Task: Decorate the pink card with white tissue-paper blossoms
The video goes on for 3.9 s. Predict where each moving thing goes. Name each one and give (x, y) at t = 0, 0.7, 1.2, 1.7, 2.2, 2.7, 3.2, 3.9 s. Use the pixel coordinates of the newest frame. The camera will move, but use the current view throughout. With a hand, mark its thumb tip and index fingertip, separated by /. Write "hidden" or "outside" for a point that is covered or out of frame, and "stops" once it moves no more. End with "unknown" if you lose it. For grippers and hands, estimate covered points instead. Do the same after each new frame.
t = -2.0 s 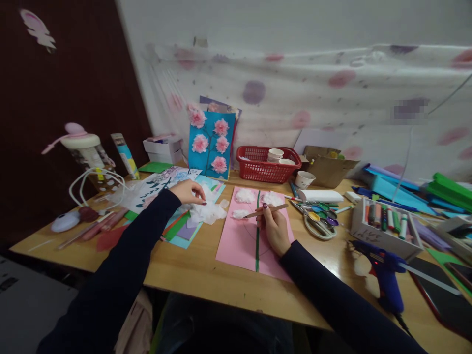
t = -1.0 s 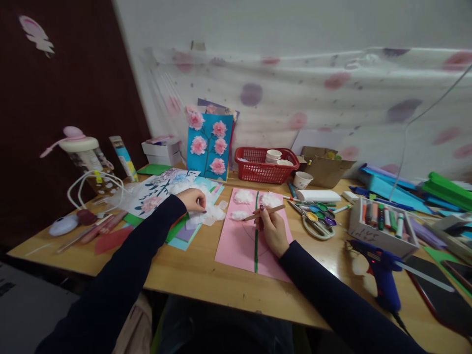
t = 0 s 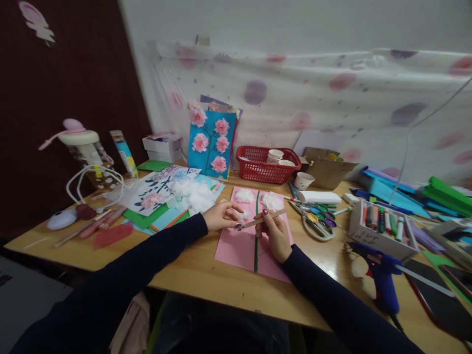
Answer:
small white tissue-paper petal: (239, 225) (240, 225) (242, 229) (241, 229) (243, 228) (247, 218) stops
left hand: (242, 229)/(241, 214) (243, 230)/(244, 216) (243, 232)/(245, 216) (244, 232)/(246, 217) (244, 231)/(245, 216) (238, 214)/(236, 198) (242, 215)/(251, 204) (244, 216)/(254, 204)

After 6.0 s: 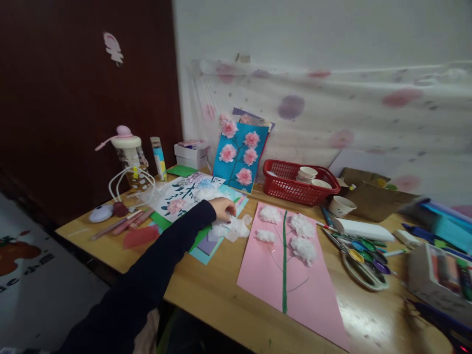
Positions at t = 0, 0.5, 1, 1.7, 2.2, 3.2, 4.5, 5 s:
small white tissue-paper petal: hidden hidden (262, 226) (271, 243) (275, 252) (277, 258) stops
left hand: (228, 222)/(234, 217) (229, 219)/(229, 217) (264, 225)/(257, 221) (275, 246)/(274, 231) (276, 254)/(277, 237) (282, 258)/(281, 246) (277, 263)/(279, 244) (279, 264)/(279, 243)

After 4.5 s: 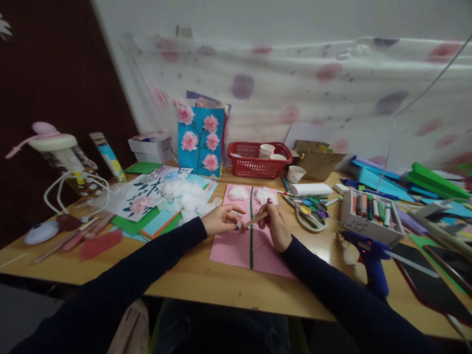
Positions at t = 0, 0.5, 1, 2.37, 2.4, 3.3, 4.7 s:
slim pink-brown stick tool: (259, 217) (258, 217) (258, 218) (263, 208) (264, 207) (267, 207) (257, 205)
small white tissue-paper petal: (240, 225) (242, 227) (242, 229) (242, 213) (243, 213) (248, 213) hidden
left hand: (242, 232)/(244, 215) (243, 231)/(244, 215) (243, 233)/(244, 216) (240, 212)/(238, 194) (241, 212)/(239, 195) (243, 212)/(251, 193) (231, 236)/(231, 195)
right hand: (269, 200)/(259, 215) (274, 198)/(265, 211) (270, 200)/(262, 213) (267, 198)/(258, 209) (267, 198)/(258, 209) (270, 198)/(259, 208) (256, 199)/(253, 209)

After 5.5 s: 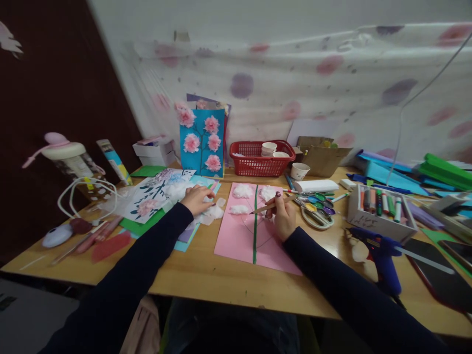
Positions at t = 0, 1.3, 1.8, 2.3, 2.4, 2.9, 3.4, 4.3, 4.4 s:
slim pink-brown stick tool: (269, 206) (262, 209) (260, 216) (260, 215) (260, 215) (262, 214) (261, 215) (265, 205) (266, 206)
small white tissue-paper petal: hidden (230, 207) (237, 220) (236, 221) (236, 222) (238, 222) (238, 222) (244, 211) (245, 211)
left hand: (213, 201)/(214, 200) (231, 212)/(228, 201) (239, 225)/(239, 209) (241, 220)/(239, 209) (240, 219)/(239, 209) (239, 226)/(240, 209) (241, 222)/(240, 208) (240, 209)/(242, 189) (243, 211)/(246, 189)
right hand: (278, 194)/(266, 205) (268, 200)/(261, 208) (263, 204)/(257, 215) (267, 202)/(259, 213) (266, 202)/(259, 213) (271, 200)/(264, 212) (267, 202)/(260, 212) (265, 199)/(259, 207) (265, 198)/(259, 207)

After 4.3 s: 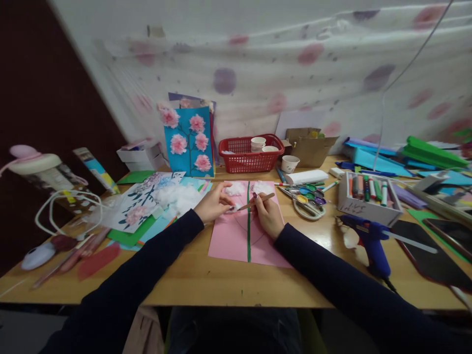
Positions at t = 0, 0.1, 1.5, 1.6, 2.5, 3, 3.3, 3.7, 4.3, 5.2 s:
small white tissue-paper petal: hidden hidden hidden hidden hidden (212, 198) (213, 196) (232, 209) (235, 215) (235, 213)
left hand: (231, 209)/(232, 187) (235, 210)/(237, 188) (236, 211)/(241, 190) (236, 211)/(240, 190) (206, 199)/(207, 197) (213, 195)/(212, 195) (217, 195)/(214, 189) (233, 216)/(236, 198) (236, 214)/(238, 200) (237, 212)/(236, 207)

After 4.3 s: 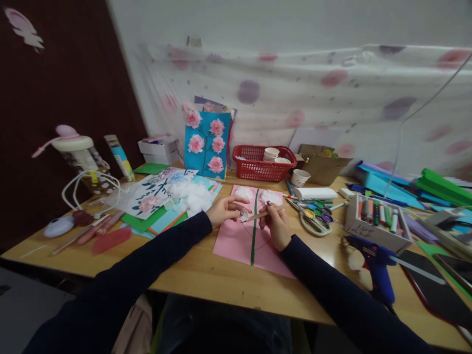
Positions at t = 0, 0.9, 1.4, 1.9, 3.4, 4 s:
right hand: (268, 204)/(262, 212) (271, 203)/(265, 211) (273, 203)/(266, 212) (279, 201)/(273, 209) (272, 203)/(267, 212) (278, 203)/(274, 211)

